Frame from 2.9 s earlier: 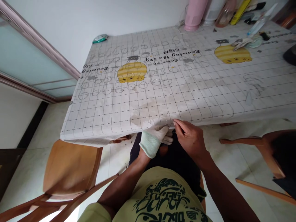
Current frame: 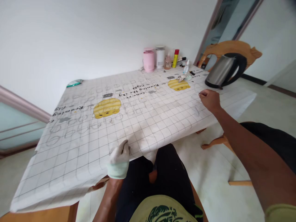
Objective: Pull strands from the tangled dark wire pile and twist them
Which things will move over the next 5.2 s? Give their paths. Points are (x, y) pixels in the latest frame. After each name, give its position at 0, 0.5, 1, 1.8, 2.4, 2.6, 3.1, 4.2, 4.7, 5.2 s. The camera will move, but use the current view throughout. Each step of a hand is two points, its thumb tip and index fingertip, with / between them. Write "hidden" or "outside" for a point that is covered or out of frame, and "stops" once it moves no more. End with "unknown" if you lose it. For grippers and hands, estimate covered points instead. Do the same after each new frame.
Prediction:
thin dark wire strand: (199, 96) (163, 113) (147, 124) (143, 132) (146, 133) (147, 135) (148, 135) (152, 139) (154, 144) (157, 146)
left hand: (126, 145)/(128, 141) (135, 137)/(138, 133) (140, 126)/(142, 126) (138, 129)/(140, 129) (144, 135)/(145, 135) (145, 136)/(147, 136) (146, 137)/(149, 138) (153, 152)/(151, 148) (150, 154)/(154, 154) unknown
right hand: (200, 95)/(198, 95) (170, 113)/(164, 116) (156, 125)/(146, 126) (147, 132)/(146, 133) (149, 134)/(149, 135) (148, 135)/(149, 136) (153, 135)/(151, 132) (153, 137)/(152, 141) (157, 136)/(156, 138) (161, 131)/(162, 139)

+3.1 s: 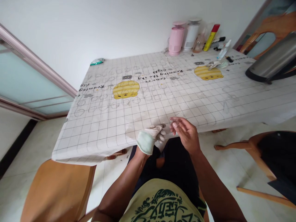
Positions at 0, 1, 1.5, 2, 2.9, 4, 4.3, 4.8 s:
thin dark wire strand: (167, 123) (171, 128) (172, 134) (176, 136) (163, 125) (164, 137) (168, 149) (170, 148)
left hand: (164, 125)/(166, 127) (169, 141)/(168, 137) (166, 142)/(170, 143) unknown
right hand: (174, 123)/(170, 120) (173, 126)/(170, 130) (177, 125)/(175, 128) (184, 121)/(182, 130) (168, 134)/(165, 131) (167, 137)/(164, 134) (169, 136)/(168, 133) (175, 129)/(170, 128)

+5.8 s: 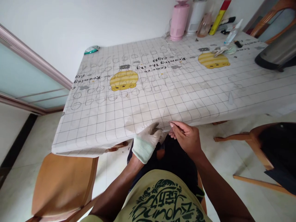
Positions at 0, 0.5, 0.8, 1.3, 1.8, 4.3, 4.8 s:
thin dark wire strand: (166, 125) (164, 125) (165, 124) (164, 124) (166, 126) (166, 121) (174, 115)
left hand: (161, 129)/(159, 123) (161, 130)/(163, 124) (161, 127)/(162, 122) (156, 126)/(159, 124) (167, 130)/(170, 136) (162, 105)/(168, 113) unknown
right hand: (172, 125)/(168, 124) (169, 128)/(163, 127) (170, 126)/(165, 125) (171, 125)/(167, 125) (168, 127)/(163, 128) (169, 129)/(164, 130) (180, 118)/(176, 120)

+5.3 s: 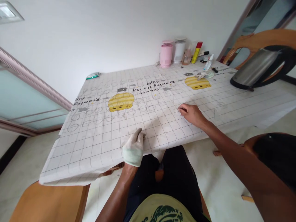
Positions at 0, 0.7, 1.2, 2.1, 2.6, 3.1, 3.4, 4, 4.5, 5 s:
thin dark wire strand: (176, 110) (173, 100) hidden hidden hidden hidden hidden hidden hidden hidden
thin dark wire strand: hidden hidden hidden (206, 97) (160, 145) (161, 161) (161, 164) (157, 165) (161, 169) (158, 174)
right hand: (179, 110)/(179, 113) (176, 99)/(176, 101) (230, 95)/(228, 95) (210, 99)/(205, 102) (168, 151)/(162, 155) (170, 166)/(167, 163) (166, 168)/(163, 164) (167, 173)/(163, 164) (166, 175)/(161, 170) (162, 181)/(158, 177)

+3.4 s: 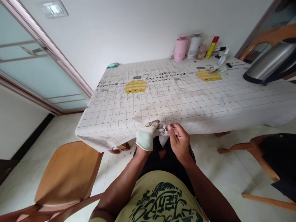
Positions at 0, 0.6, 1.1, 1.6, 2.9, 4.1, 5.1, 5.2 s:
thin dark wire strand: (165, 127) (162, 124) (165, 128) (162, 131) (171, 137) (165, 139) (158, 135) (159, 135)
left hand: (160, 121)/(159, 122) (154, 120)/(155, 119) (162, 127)/(164, 133) (162, 129)/(160, 137) (167, 140)/(166, 135) (164, 136)/(165, 147) (151, 133)/(156, 137) (150, 133)/(155, 136)
right hand: (169, 128)/(167, 126) (170, 127)/(167, 123) (169, 131)/(165, 129) (165, 135)/(162, 135) (178, 133)/(178, 139) (171, 140)/(167, 143) (171, 138)/(167, 129) (172, 138)/(168, 127)

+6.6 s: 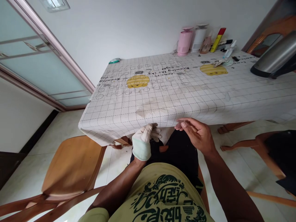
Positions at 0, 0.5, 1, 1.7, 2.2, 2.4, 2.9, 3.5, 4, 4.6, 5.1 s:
thin dark wire strand: (162, 125) (161, 126) (162, 127) (163, 130) (164, 131) (163, 132) (164, 129) (165, 128) (161, 127) (164, 123) (163, 126)
left hand: (152, 123)/(156, 126) (154, 124)/(158, 123) (157, 125)/(159, 124) (163, 133)/(164, 135) (164, 131)/(166, 138) (162, 131)/(164, 139) (163, 132)/(164, 137) (162, 129)/(162, 132) (159, 127)/(160, 131) (163, 129)/(164, 132) (158, 128)/(160, 131)
right hand: (181, 126)/(176, 123) (163, 130)/(162, 130) (165, 129)/(163, 127) (167, 130)/(163, 131) (166, 132)/(163, 133) (165, 133)/(164, 134) (173, 126)/(165, 128) (180, 121)/(169, 124) (164, 132)/(163, 132) (167, 128)/(164, 128) (173, 125)/(168, 129)

